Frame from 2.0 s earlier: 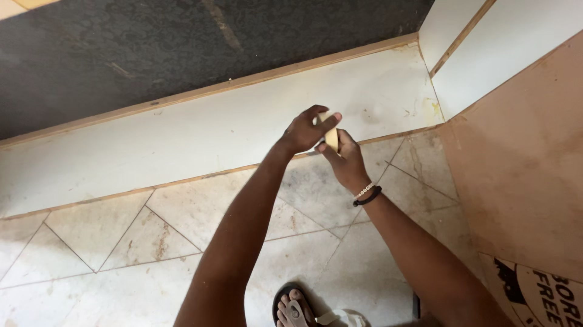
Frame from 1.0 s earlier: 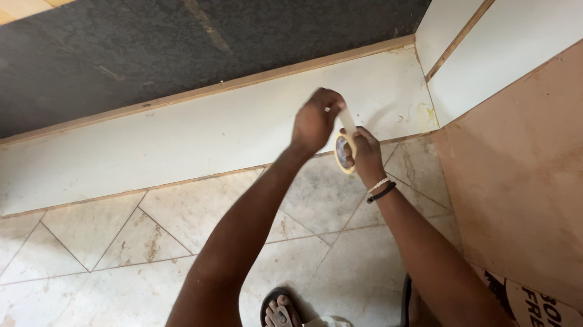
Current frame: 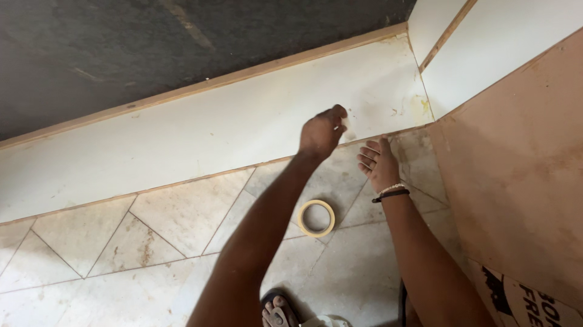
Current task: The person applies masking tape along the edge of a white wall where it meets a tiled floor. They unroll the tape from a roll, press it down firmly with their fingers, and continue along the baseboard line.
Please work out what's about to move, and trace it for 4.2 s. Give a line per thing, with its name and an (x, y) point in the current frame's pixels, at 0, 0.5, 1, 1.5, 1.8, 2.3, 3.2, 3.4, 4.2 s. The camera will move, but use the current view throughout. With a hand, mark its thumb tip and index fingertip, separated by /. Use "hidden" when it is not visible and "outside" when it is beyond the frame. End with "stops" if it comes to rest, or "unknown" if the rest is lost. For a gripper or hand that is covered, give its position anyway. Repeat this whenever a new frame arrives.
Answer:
roll of masking tape: (316, 218) (316, 218) (316, 218) (316, 218) (316, 218) (316, 218) (310, 151) (310, 154) hidden
strip of masking tape: (356, 119) (387, 138) (390, 131) hidden hidden hidden hidden hidden (383, 120)
left hand: (344, 127)/(343, 115) (390, 128)/(391, 116) (399, 115)/(397, 109) (390, 108)/(382, 101) (378, 127)/(388, 115) (356, 113)/(342, 98) (312, 138)/(307, 128) (313, 127)/(311, 129) (311, 91)/(303, 93)
right hand: (381, 134)/(364, 140) (385, 140)/(384, 138) (388, 133)/(388, 132) (386, 131)/(387, 135) (365, 141)/(378, 120) (335, 161)/(337, 162) (308, 148)/(319, 131) (313, 150)/(318, 130) (335, 164)/(332, 155)

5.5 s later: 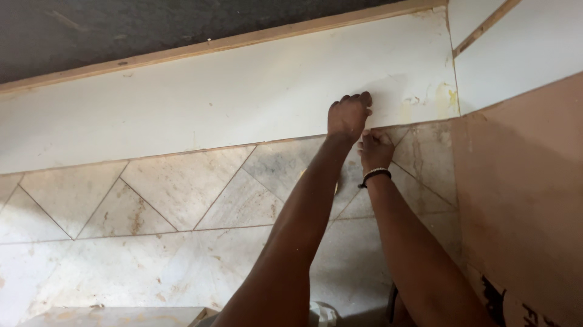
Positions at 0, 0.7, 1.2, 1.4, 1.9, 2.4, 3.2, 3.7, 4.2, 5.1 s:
roll of masking tape: (321, 183) (321, 183) (321, 183) (321, 183) (297, 181) (264, 157) (292, 160) (294, 206) stops
strip of masking tape: hidden hidden hidden hidden hidden hidden (307, 125) (289, 100) (318, 133) hidden
left hand: (370, 108)/(369, 101) (369, 134)/(366, 108) (371, 132)/(361, 97) (370, 126)/(358, 91) (319, 123)/(311, 97) (287, 123)/(287, 118) (300, 113)/(301, 112) (295, 82)/(289, 85) (321, 125)/(318, 115) (325, 125)/(321, 114)
right hand: (364, 125)/(365, 130) (366, 131)/(368, 138) (371, 133)/(368, 140) (368, 136)/(365, 143) (305, 196)/(308, 187) (287, 158)/(288, 154) (320, 128)/(309, 129) (278, 216)/(285, 189) (326, 134)/(321, 137) (322, 126)/(318, 135)

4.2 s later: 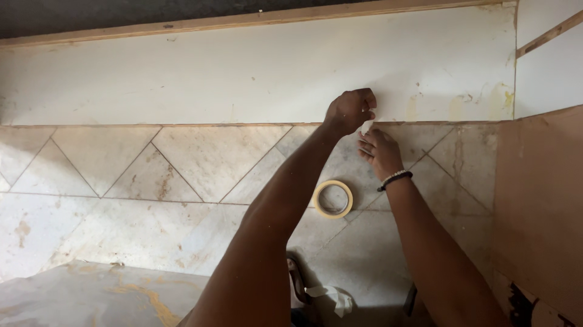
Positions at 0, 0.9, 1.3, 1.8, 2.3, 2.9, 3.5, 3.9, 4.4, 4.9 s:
roll of masking tape: (332, 199) (332, 199) (332, 199) (333, 171) (334, 137) (335, 129) (339, 136) (377, 133) (310, 190) (321, 191)
strip of masking tape: (368, 124) hidden hidden hidden hidden hidden hidden hidden (365, 108) (365, 108)
strip of masking tape: hidden hidden hidden hidden hidden hidden hidden (336, 83) (318, 125) (326, 118)
left hand: (372, 117)/(370, 106) (374, 117)/(372, 105) (364, 122)/(372, 95) (362, 113)/(372, 79) (343, 129)/(334, 96) (344, 98)/(339, 102) (335, 100)/(334, 102) (327, 62)/(326, 60) (324, 116)/(324, 105) (327, 110)/(329, 104)
right hand: (374, 127)/(366, 130) (370, 118)/(363, 127) (370, 134)/(367, 132) (324, 218)/(329, 188) (328, 151)/(330, 147) (329, 150)/(343, 125) (354, 113)/(342, 111) (382, 102)/(372, 97) (308, 189)/(315, 164) (326, 124)/(323, 127)

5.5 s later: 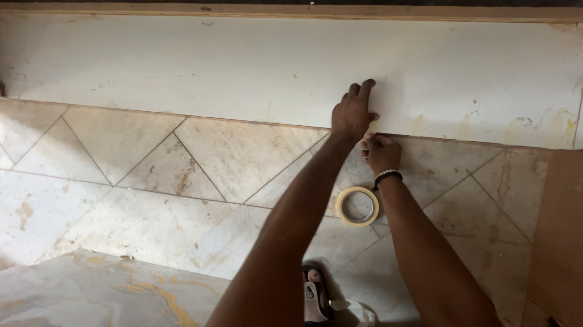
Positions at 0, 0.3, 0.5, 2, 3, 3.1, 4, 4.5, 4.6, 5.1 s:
roll of masking tape: (357, 206) (357, 206) (357, 206) (384, 150) (369, 162) (365, 161) (367, 154) (372, 159) (365, 160) (363, 170)
strip of masking tape: hidden hidden hidden (385, 128) (325, 137) (326, 134) hidden hidden hidden (347, 125)
left hand: (374, 118)/(373, 92) (374, 135)/(376, 119) (373, 135)/(378, 118) (389, 96)/(382, 95) (339, 127)/(335, 116) (341, 124)/(338, 113) (345, 117)/(341, 112) (333, 125)/(342, 114) (333, 123)/(344, 104) (371, 159)/(369, 158)
right hand: (367, 134)/(363, 140) (370, 134)/(365, 142) (368, 137)/(366, 140) (387, 138)/(376, 134) (334, 147)/(345, 138) (330, 141)/(341, 133) (335, 133)/(339, 140) (338, 154)/(346, 138) (347, 164)/(365, 137) (360, 176)/(376, 134)

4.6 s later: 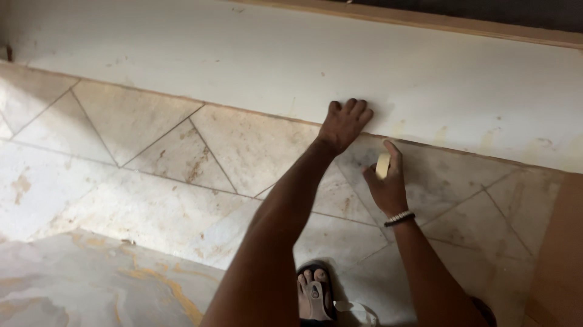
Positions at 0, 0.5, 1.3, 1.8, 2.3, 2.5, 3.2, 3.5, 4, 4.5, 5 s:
roll of masking tape: (383, 166) (384, 177) (331, 161) (334, 161) (328, 165) (334, 177) (306, 159) (307, 157) (306, 153) (315, 192) (310, 166)
strip of masking tape: hidden hidden hidden hidden hidden hidden (322, 126) (321, 121) (325, 118) (328, 116) (332, 114)
left hand: (354, 126)/(368, 109) (395, 166)/(392, 164) (354, 104)/(352, 101) (353, 135)/(353, 114) (348, 131)/(354, 115) (339, 125)/(356, 108) (327, 113)/(321, 109) (327, 105)/(316, 92) (322, 127)/(326, 103) (319, 128)/(326, 101) (325, 150)/(321, 143)
right hand: (366, 168)/(386, 144) (379, 181)/(399, 142) (341, 136)/(336, 141) (344, 137)/(348, 134) (340, 142)/(338, 145) (340, 165)/(335, 152) (319, 134)/(315, 137) (322, 133)/(318, 136) (322, 129)/(320, 128) (330, 171)/(320, 169) (306, 161)/(306, 134)

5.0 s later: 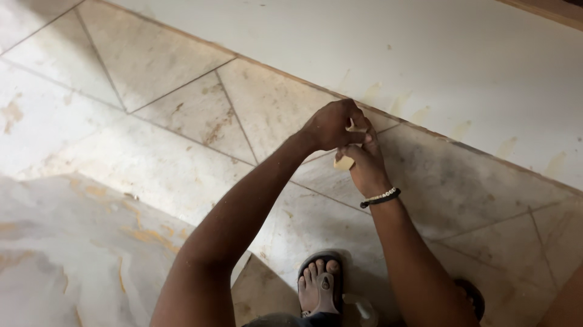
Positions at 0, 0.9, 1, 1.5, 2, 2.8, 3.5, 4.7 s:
roll of masking tape: (346, 153) (323, 130) (322, 128) (321, 125) (328, 160) (299, 126) (303, 119) (444, 86)
strip of masking tape: hidden hidden hidden hidden hidden (321, 89) (324, 77) hidden
left hand: (369, 139)/(364, 129) (358, 74)/(344, 50) (354, 91)/(343, 60) (349, 100)/(347, 62) (334, 77)/(350, 53) (332, 71)/(327, 63) (329, 92)/(331, 43) (498, 164)/(466, 156)
right hand: (343, 146)/(349, 116) (342, 105)/(332, 106) (343, 103)/(338, 106) (339, 103)/(341, 102) (345, 142)/(335, 136) (318, 100)/(309, 102) (324, 98)/(324, 99) (436, 99)/(443, 86)

